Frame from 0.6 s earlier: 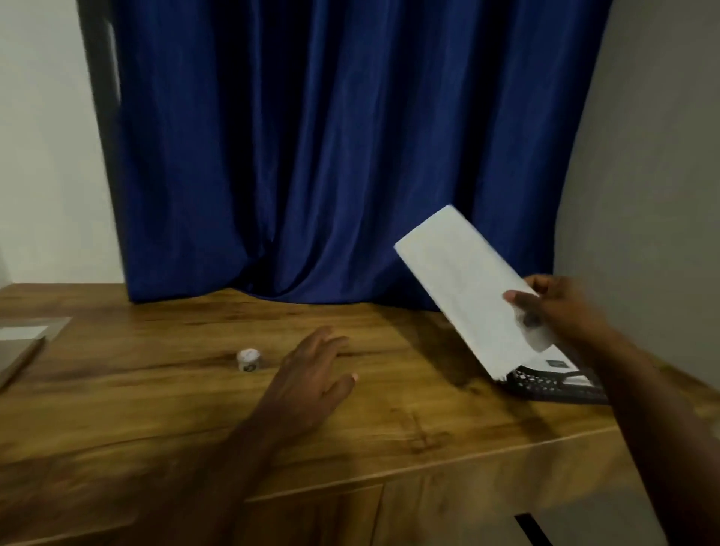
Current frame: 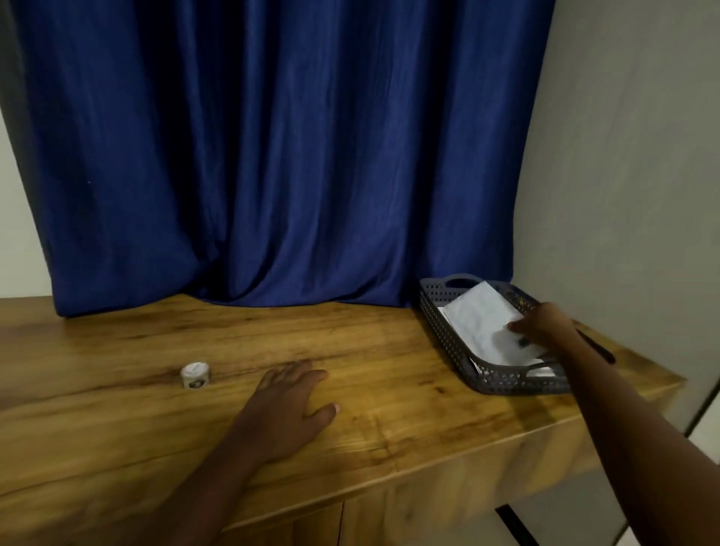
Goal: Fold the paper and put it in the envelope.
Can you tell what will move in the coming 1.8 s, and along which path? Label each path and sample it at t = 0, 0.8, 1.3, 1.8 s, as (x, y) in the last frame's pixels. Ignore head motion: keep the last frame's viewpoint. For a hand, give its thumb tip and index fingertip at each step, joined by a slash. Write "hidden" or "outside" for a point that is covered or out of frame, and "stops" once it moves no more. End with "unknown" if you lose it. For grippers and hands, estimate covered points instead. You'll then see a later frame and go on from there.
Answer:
white envelope: (495, 326) (482, 339) (482, 339) hidden
small white tape roll: (196, 375) (196, 375) (202, 375) (73, 377)
left hand: (338, 403)/(329, 367) (262, 386)/(272, 381) (212, 379)/(208, 354) (101, 378)/(97, 359)
right hand: (508, 327)/(525, 328) (269, 381)/(279, 363) (236, 412)/(264, 373) (235, 413)/(262, 373)

